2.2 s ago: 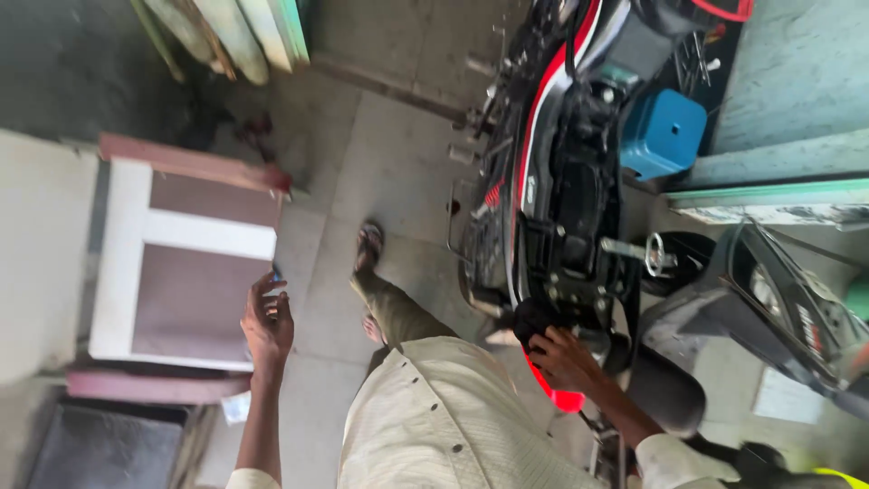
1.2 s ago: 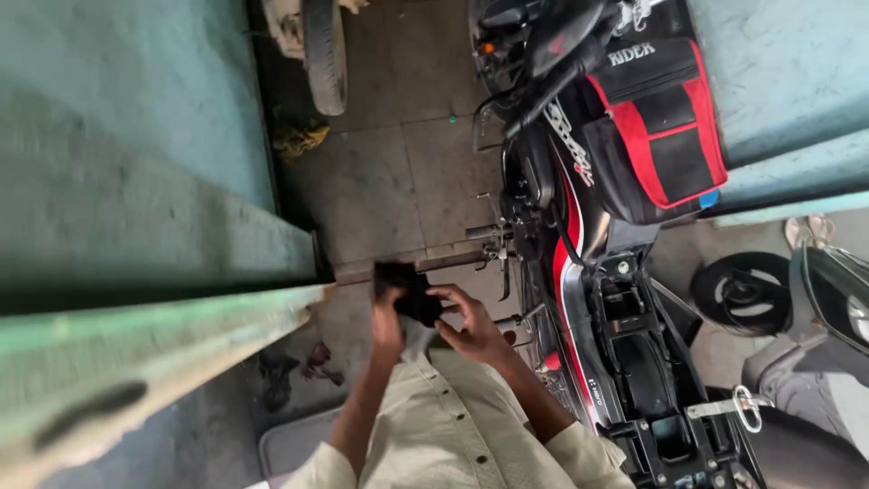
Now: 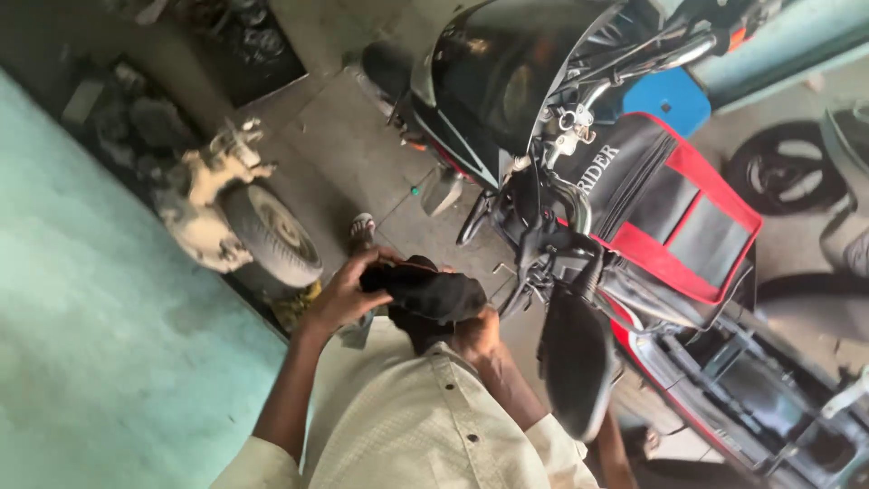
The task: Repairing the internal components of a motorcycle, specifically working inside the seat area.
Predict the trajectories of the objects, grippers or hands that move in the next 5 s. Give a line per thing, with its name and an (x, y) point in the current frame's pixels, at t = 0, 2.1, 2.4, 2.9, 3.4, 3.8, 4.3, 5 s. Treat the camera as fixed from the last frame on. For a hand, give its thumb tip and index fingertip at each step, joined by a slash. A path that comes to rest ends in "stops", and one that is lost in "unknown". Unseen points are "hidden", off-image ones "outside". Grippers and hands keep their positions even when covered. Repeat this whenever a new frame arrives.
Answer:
black cleaning cloth with white patch: (428, 295) (439, 143) (455, 141) (438, 77) (458, 26) outside outside (423, 39)
left hand: (400, 299)/(401, 262) outside outside outside outside outside outside outside
right hand: (468, 306)/(435, 277) (464, 198)/(467, 171) (453, 141)/(480, 160) (432, 72)/(458, 93) outside/(508, 3) (463, 1)/(467, 8) (429, 21)/(446, 3) (399, 72)/(413, 50)

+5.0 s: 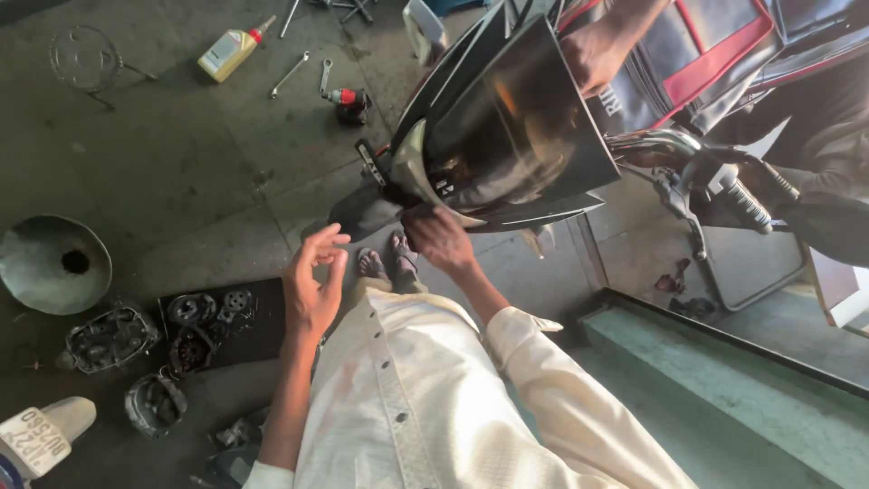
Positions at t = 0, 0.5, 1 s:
black cleaning cloth with white patch: (405, 201) (535, 51) (382, 232)
left hand: (336, 253)/(329, 226) (305, 268)/(298, 245) (203, 220)/(213, 198)
right hand: (427, 236)/(413, 215) (489, 102)/(513, 49) (388, 250)/(393, 233)

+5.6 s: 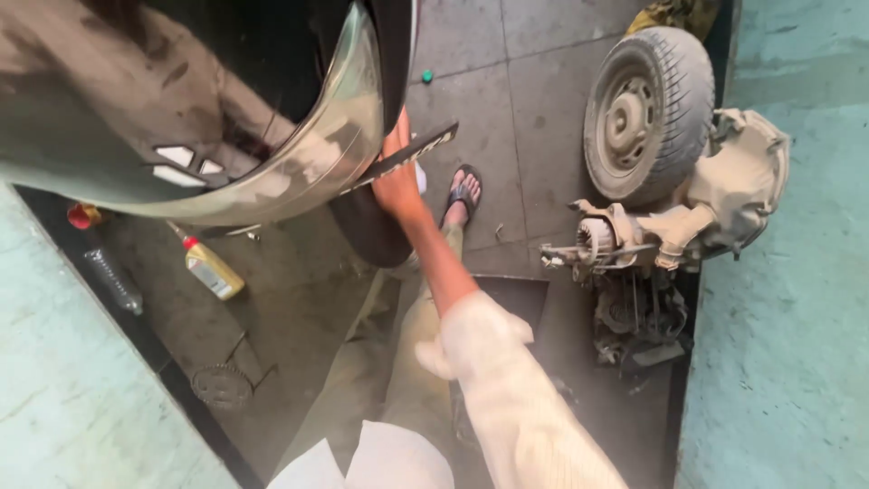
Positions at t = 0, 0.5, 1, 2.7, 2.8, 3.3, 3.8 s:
black cleaning cloth with white patch: (414, 177) (378, 244) (325, 141) (283, 324) (312, 287) (269, 328) (263, 350)
right hand: (390, 190)/(394, 166) (383, 256)/(372, 227) (317, 207)/(305, 187) (306, 293)/(270, 257) (303, 349)/(277, 306) (358, 262)/(418, 256) (356, 259)/(387, 244)

